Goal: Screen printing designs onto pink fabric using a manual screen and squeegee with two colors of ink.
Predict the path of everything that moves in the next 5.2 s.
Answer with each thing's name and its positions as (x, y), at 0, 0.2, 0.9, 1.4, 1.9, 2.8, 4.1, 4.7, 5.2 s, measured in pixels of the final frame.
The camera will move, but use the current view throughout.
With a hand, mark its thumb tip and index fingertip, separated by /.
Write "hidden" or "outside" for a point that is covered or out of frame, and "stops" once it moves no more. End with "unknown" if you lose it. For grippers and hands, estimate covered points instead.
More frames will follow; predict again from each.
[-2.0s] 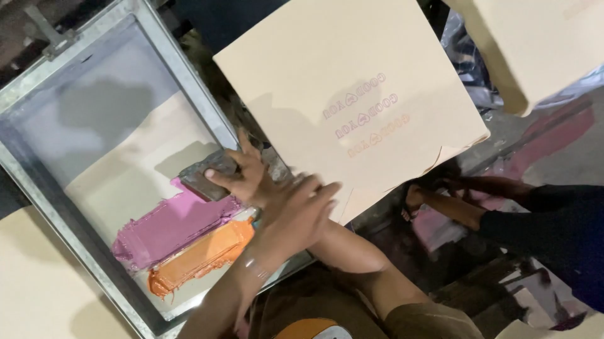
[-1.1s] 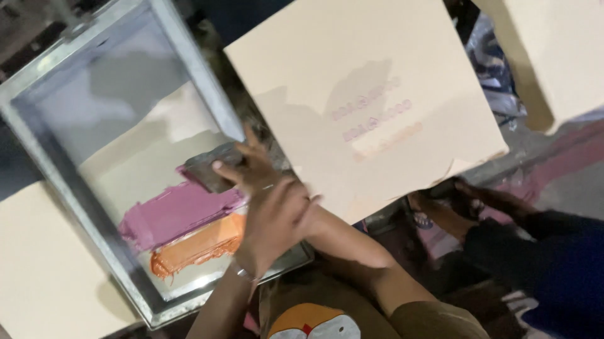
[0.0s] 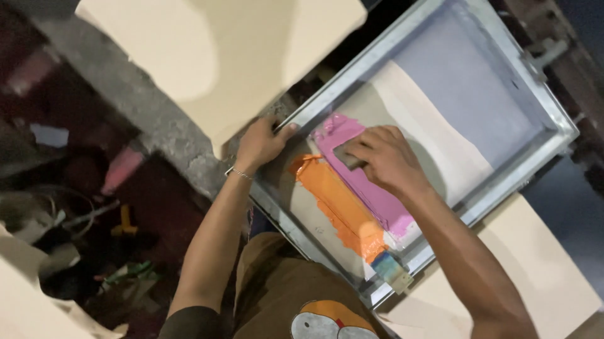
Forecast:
metal screen printing frame: (415, 146) (402, 140) (394, 136) (396, 136) (399, 133) (405, 142) (404, 142) (408, 149) (407, 155)
wide dark squeegee: (353, 153) (355, 152) (351, 166) (389, 197) (390, 196) (405, 217) (375, 193) (403, 223) (439, 230)
right hand: (360, 159)/(347, 153) (361, 156)/(346, 151) (365, 162)/(354, 165) (401, 195)/(381, 201) (402, 196)/(385, 191) (415, 224)/(394, 219) (381, 189)/(377, 192) (412, 224)/(402, 220) (439, 224)/(447, 225)

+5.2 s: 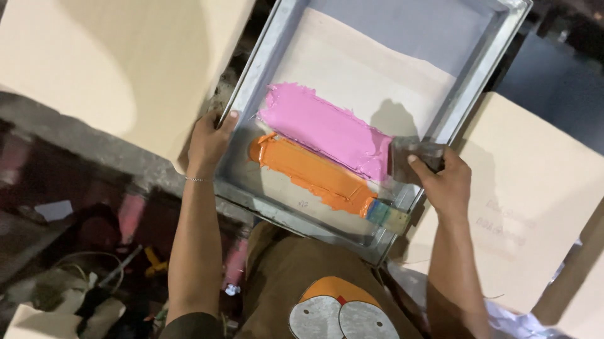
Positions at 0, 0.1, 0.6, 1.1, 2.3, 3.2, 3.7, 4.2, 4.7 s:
metal screen printing frame: (354, 99) (356, 98) (351, 100) (348, 100) (324, 92) (329, 93) (332, 91) (352, 103) (347, 105)
small blue-green squeegee: (388, 217) (388, 217) (388, 217) (370, 207) (317, 180) (347, 196) (293, 169) (359, 197) (383, 217)
left hand: (236, 109)/(232, 121) (235, 109)/(232, 120) (232, 109)/(231, 122) (229, 108)/(226, 118) (234, 113)/(228, 123) (235, 112)/(228, 128) (235, 113)/(229, 123) (234, 111)/(229, 119) (229, 113)/(220, 119)
right hand: (413, 154)/(422, 152) (418, 155)/(430, 159) (430, 183)/(449, 185) (366, 205)/(375, 215) (335, 175)/(310, 176) (360, 197)/(339, 195) (301, 164)/(300, 170) (367, 195)/(356, 197) (387, 218)/(390, 217)

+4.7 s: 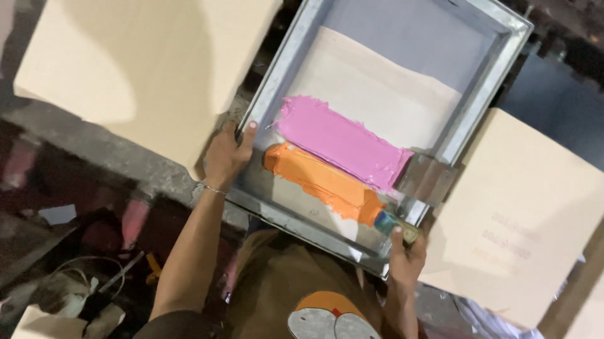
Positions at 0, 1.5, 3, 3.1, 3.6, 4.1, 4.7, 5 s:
metal screen printing frame: (363, 118) (376, 96) (362, 112) (362, 113) (365, 107) (362, 112) stops
small blue-green squeegee: (395, 227) (391, 219) (352, 200) (368, 206) (306, 176) (364, 203) (322, 186) (365, 202)
right hand: (400, 228)/(402, 227) (398, 219)/(412, 211) (367, 196)/(357, 202) (382, 201)/(378, 214) (314, 168)/(311, 177) (371, 201)/(360, 204) (335, 176)/(332, 185) (380, 199)/(371, 207)

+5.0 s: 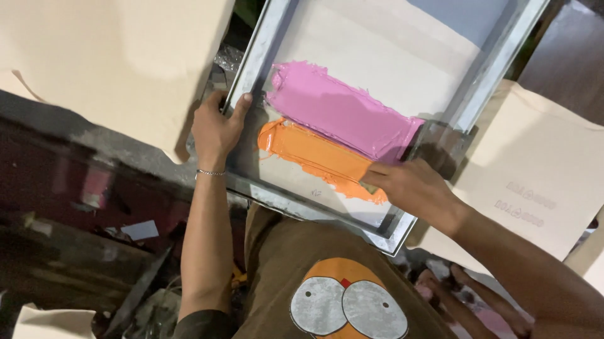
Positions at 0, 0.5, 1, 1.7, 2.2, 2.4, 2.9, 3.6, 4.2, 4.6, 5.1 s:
metal screen printing frame: (370, 80) (368, 73) (369, 70) (371, 73) (360, 74) (348, 62) (356, 66) (371, 67) (366, 67) (369, 72) (372, 66)
wide dark squeegee: (440, 148) (440, 148) (440, 148) (405, 130) (303, 107) (297, 102) (315, 119) (411, 151) (325, 126) (391, 152) (311, 112)
small blue-green squeegee: (371, 182) (401, 198) (404, 200) stops
left hand: (250, 92)/(234, 100) (246, 88)/(233, 109) (250, 88)/(234, 113) (252, 90)/(234, 102) (248, 96)/(233, 102) (242, 99)/(229, 101) (248, 98)/(233, 104) stops
right hand: (388, 178)/(378, 187) (400, 200)/(408, 191) (428, 192)/(453, 190) (398, 137)/(419, 137) (313, 105)/(305, 107) (307, 91)/(298, 97) (319, 107)/(316, 116) (422, 158)/(408, 160) (328, 122)/(324, 126) (397, 155)/(381, 156) (315, 109)/(312, 108)

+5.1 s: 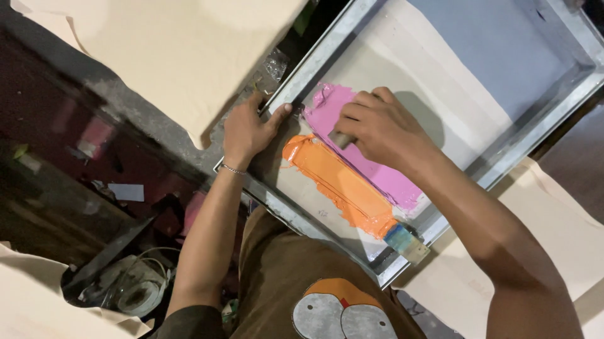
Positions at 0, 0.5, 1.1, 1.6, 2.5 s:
metal screen printing frame: (415, 111) (408, 116) (418, 122) (413, 131) (415, 127)
wide dark squeegee: (344, 136) (362, 161) (406, 193) (455, 203) (457, 215)
left hand: (290, 106)/(271, 108) (288, 103)/(270, 106) (292, 101)/(270, 107) (276, 112)/(253, 113) (264, 119)/(262, 129)
right hand: (349, 134)/(346, 133) (369, 160)/(369, 163) (417, 194)/(407, 192) (457, 198)/(471, 192) (475, 214)/(469, 209)

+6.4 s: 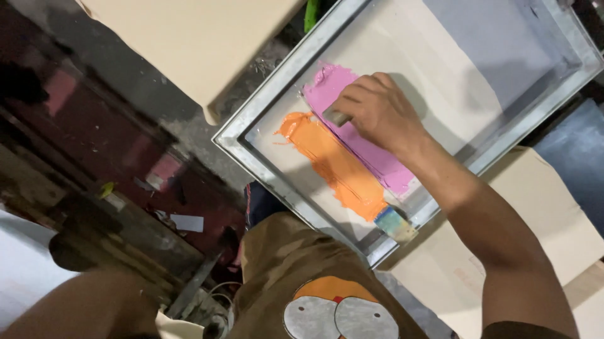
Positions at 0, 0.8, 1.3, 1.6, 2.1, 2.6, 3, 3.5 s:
metal screen printing frame: (411, 94) (411, 96) (409, 87) (412, 96) (410, 88) (411, 91) (413, 101) (414, 109)
wide dark squeegee: (340, 114) (410, 183) (338, 119) (380, 161) (357, 127) (352, 139) (386, 171) (414, 181)
right hand: (353, 105)/(341, 111) (422, 184)/(400, 185) (348, 116)/(344, 118) (384, 161)/(375, 160) (368, 127)/(357, 127) (358, 140)/(355, 138) (404, 166)/(383, 172) (420, 189)/(411, 175)

